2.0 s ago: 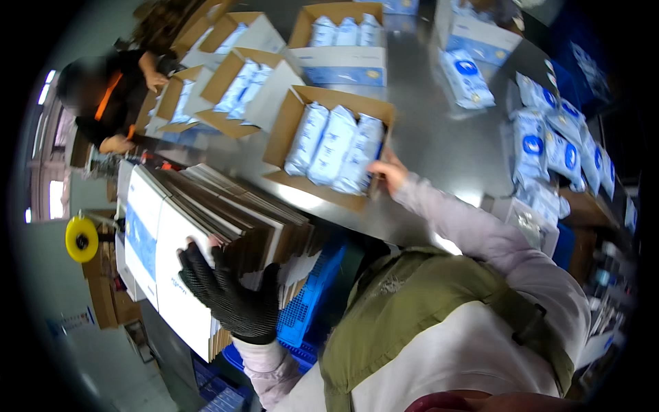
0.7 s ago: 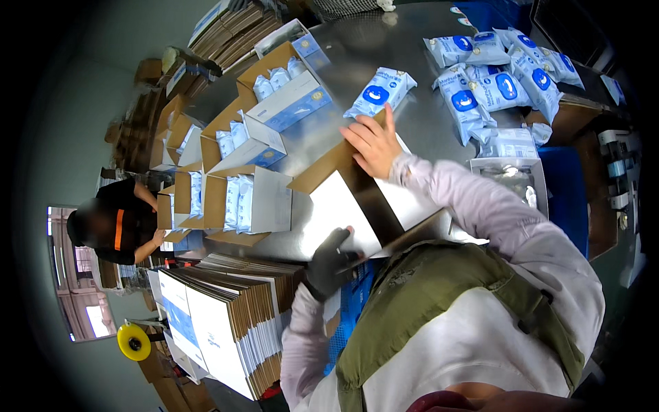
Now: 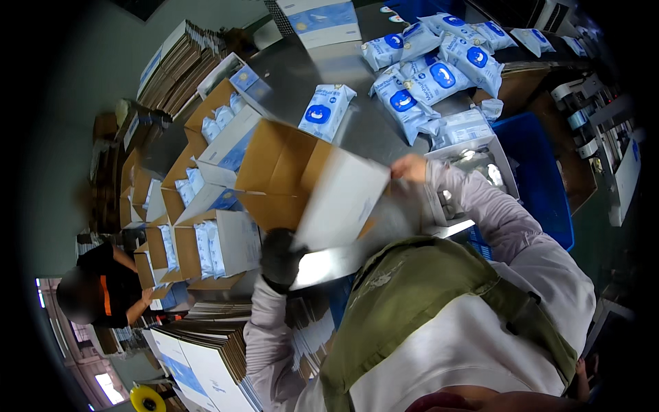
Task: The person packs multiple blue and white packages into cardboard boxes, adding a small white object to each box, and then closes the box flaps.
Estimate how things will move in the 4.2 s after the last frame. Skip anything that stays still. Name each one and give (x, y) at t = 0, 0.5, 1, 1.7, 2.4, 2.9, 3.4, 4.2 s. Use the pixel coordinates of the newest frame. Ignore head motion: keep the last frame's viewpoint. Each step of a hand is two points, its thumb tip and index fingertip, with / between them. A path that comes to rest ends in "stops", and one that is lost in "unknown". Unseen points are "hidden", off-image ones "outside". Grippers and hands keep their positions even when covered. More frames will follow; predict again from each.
white and blue cardboard box: (309, 191) (306, 224) (305, 225) (313, 200) (267, 217) (267, 217) (267, 217) (311, 213)
blue and white wipes pack: (325, 112) (325, 112) (312, 120) (275, 246) (275, 246) (275, 246) (275, 246) (287, 233)
blue and white wipes pack: (403, 103) (403, 103) (403, 103) (403, 103) (347, 169) (365, 174) (281, 213) (302, 212)
blue and white wipes pack: (436, 79) (436, 79) (436, 79) (436, 79) (393, 142) (369, 135) (252, 199) (323, 189)
left hand: (307, 249)/(302, 245) (272, 260)/(251, 247) (272, 264)/(258, 256) (263, 233)/(256, 229) (372, 180)/(331, 168) (377, 181)/(341, 174) (289, 206)/(269, 218) (345, 246)/(344, 223)
right hand: (395, 181)/(383, 168) (358, 198)/(361, 196) (327, 125)/(303, 108) (327, 207)/(310, 200) (414, 141)/(380, 131) (384, 134)/(374, 135) (271, 186)/(260, 175) (461, 191)/(459, 174)

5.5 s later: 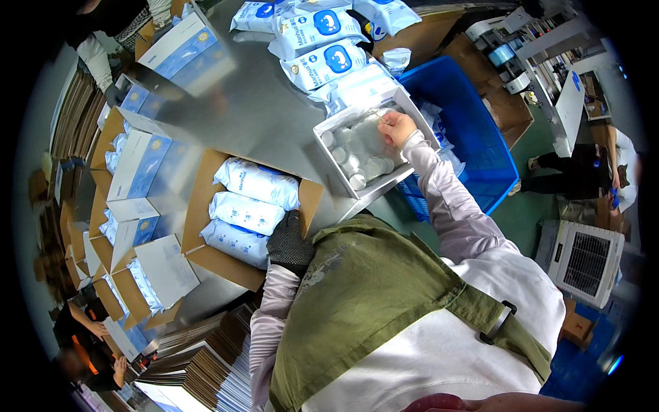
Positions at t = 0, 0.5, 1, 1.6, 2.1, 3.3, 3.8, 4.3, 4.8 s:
white and blue cardboard box: (250, 214) (249, 212) (239, 215) (251, 212) (243, 227) (142, 286) stops
white and blue cardboard box: hidden hidden hidden (188, 410) (187, 408) (187, 239) (234, 230) (209, 191) (231, 199)
blue and white wipes pack: (236, 243) (232, 240) (225, 247) (247, 245) (228, 254) (146, 298) stops
blue and white wipes pack: (247, 213) (247, 211) (229, 215) (249, 214) (237, 226) (150, 285) stops
blue and white wipes pack: (258, 183) (258, 181) (238, 182) (257, 184) (249, 198) (145, 281) stops
small white round object: hidden (404, 124) (281, 182) hidden hidden hidden hidden hidden hidden
left hand: (306, 237)/(293, 211) (311, 224)/(292, 199) (278, 189)/(280, 184) (242, 229)/(227, 223) (197, 376)/(172, 391) (172, 312)/(168, 295) (219, 252)/(193, 248) (226, 251)/(220, 243) (194, 238)/(175, 229)
right hand: (381, 125)/(380, 123) (405, 109)/(406, 108) (309, 145)/(310, 138) (397, 111)/(400, 108) (284, 203)/(267, 182) (199, 151)/(179, 123) (217, 207)/(188, 192) (289, 142)/(275, 131) (283, 162)/(284, 159)

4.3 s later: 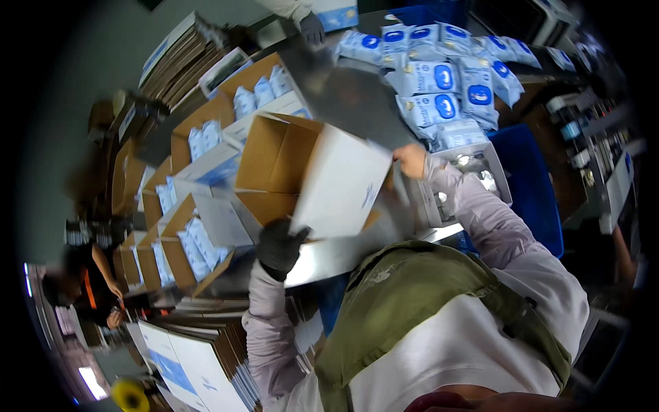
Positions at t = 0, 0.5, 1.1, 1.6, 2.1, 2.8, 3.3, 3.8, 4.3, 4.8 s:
white and blue cardboard box: (314, 180) (322, 198) (313, 207) (319, 191) (268, 201) (262, 214) (262, 214) (262, 214) (265, 201) (264, 208)
blue and white wipes pack: (427, 78) (427, 78) (403, 65) (325, 224) (270, 223) (265, 230) (265, 230) (265, 230) (254, 234) (263, 233)
blue and white wipes pack: (430, 109) (430, 109) (430, 109) (430, 109) (430, 108) (371, 155) (351, 210) (286, 172) (242, 206) (277, 202)
blue and white wipes pack: hidden hidden hidden (430, 74) (430, 74) (343, 119) (328, 132) (309, 111) (257, 175) (262, 183)
left hand: (315, 237)/(312, 228) (277, 219)/(260, 203) (269, 222)/(258, 212) (266, 208)/(262, 207) (224, 212)/(215, 204) (370, 180)/(356, 144) (365, 223)/(338, 218) (336, 198)/(292, 196) (282, 186)/(252, 188) (232, 168)/(233, 173)
right hand: (396, 164)/(385, 151) (378, 181)/(379, 180) (426, 81)/(410, 52) (326, 218)/(301, 206) (424, 111)/(402, 96) (386, 128)/(357, 106) (345, 140)/(325, 125) (356, 152)/(338, 122) (313, 203)/(301, 194) (464, 185)/(458, 165)

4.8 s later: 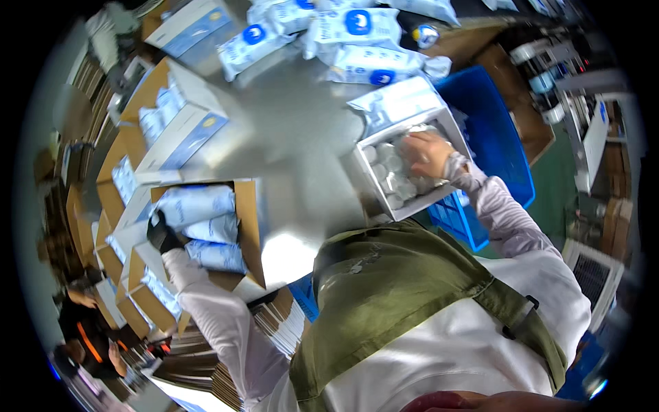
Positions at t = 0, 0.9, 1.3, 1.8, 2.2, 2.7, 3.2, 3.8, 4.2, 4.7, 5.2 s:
white and blue cardboard box: (206, 232) (265, 233) (269, 235) (270, 246) (266, 252) (269, 245) (182, 269) (157, 286) stops
white and blue cardboard box: hidden hidden hidden hidden (207, 411) (207, 411) (202, 407) (190, 281) (237, 278) (260, 251) (249, 189)
blue and white wipes pack: (214, 256) (228, 239) (229, 241) (237, 248) (246, 260) (249, 262) (174, 278) (152, 294) stops
blue and white wipes pack: (214, 229) (273, 242) (272, 237) (269, 240) (268, 247) (269, 241) (183, 265) (158, 283) stops
blue and white wipes pack: (196, 204) (289, 221) (290, 216) (290, 231) (283, 243) (285, 226) (187, 257) (170, 277) (160, 290) stops
left hand: (160, 204)/(164, 205) (268, 185)/(256, 182) (261, 227)/(249, 216) (268, 266)/(249, 258) (283, 294)/(266, 287) (247, 336)/(223, 343) (239, 398)/(217, 403) (170, 359)/(163, 352) (228, 308)/(212, 298) (254, 255)/(239, 241) (294, 268)/(296, 250)
right hand: (418, 163)/(408, 141) (421, 150)/(421, 150) (431, 142)/(434, 143) (284, 230)/(286, 223) (279, 216)/(274, 215) (319, 218)/(308, 186) (195, 271)/(199, 241) (228, 33)/(218, 36) (262, 176)/(233, 148) (305, 237)/(262, 210) (353, 134)/(343, 117)

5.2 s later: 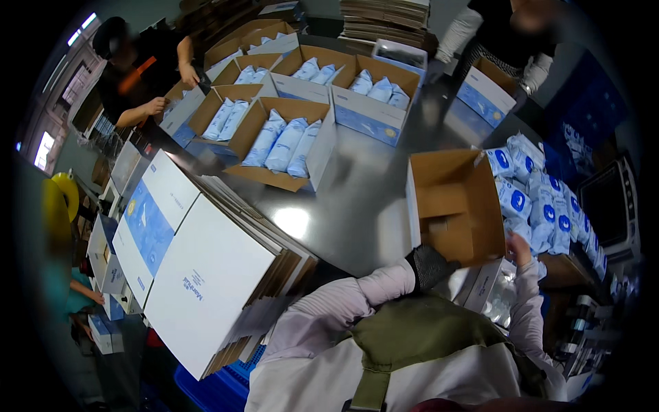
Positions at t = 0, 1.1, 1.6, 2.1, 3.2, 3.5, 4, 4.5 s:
white and blue cardboard box: (455, 208) (407, 215) (429, 210) (408, 206) (362, 190) (362, 190) (389, 190) (396, 212)
blue and white wipes pack: hidden (505, 212) (418, 213) (384, 221) (362, 201) (362, 201) (360, 198) (387, 222)
blue and white wipes pack: hidden (499, 196) (499, 196) (499, 196) (454, 240) (423, 190) (380, 186) (407, 212)
blue and white wipes pack: hidden (527, 200) (527, 200) (527, 200) (489, 237) (517, 205) (416, 179) (442, 206)
left hand: (447, 271)/(456, 264) (367, 203)/(361, 196) (379, 199)/(369, 196) (360, 187)/(350, 187) (457, 250)/(446, 232) (453, 219)/(438, 186) (419, 234)/(405, 203) (412, 261)/(429, 238)
right hand: (503, 252)/(503, 239) (506, 226)/(516, 203) (416, 219)/(419, 192) (406, 225)/(399, 207) (490, 250)/(488, 229) (519, 223)/(518, 190) (484, 230)/(484, 222) (484, 303)/(490, 294)

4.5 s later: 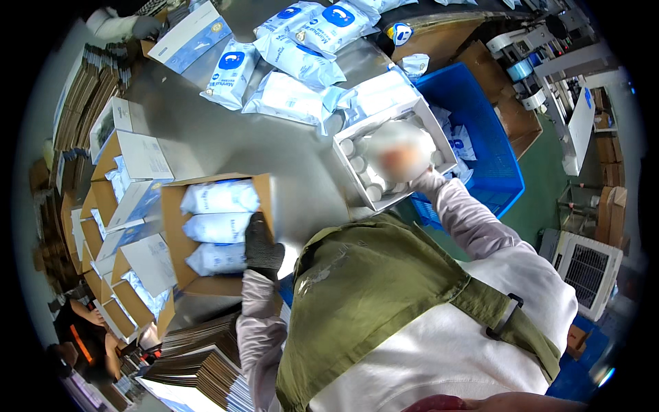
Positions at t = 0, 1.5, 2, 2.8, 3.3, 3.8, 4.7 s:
white and blue cardboard box: (218, 232) (237, 223) (176, 250) (149, 289) stops
white and blue cardboard box: hidden (200, 407) (200, 407) outside (205, 238) (225, 245) (252, 200)
blue and white wipes pack: (216, 259) (235, 257) (165, 265) (143, 297) stops
blue and white wipes pack: (218, 228) (235, 224) (173, 252) (149, 289) stops
blue and white wipes pack: (220, 197) (233, 198) (183, 238) (153, 280) hidden hidden hidden
left hand: (272, 240)/(259, 209) (297, 228)/(288, 217) (196, 294)/(194, 294) outside (175, 321)/(169, 309) (259, 305)/(240, 286) (265, 269)/(252, 257)
right hand: (386, 166)/(381, 153) (389, 129)/(383, 121) (381, 118)/(385, 117) (152, 253)/(154, 244) (225, 92)/(215, 84) (197, 217)/(170, 200) (279, 176)/(271, 163)

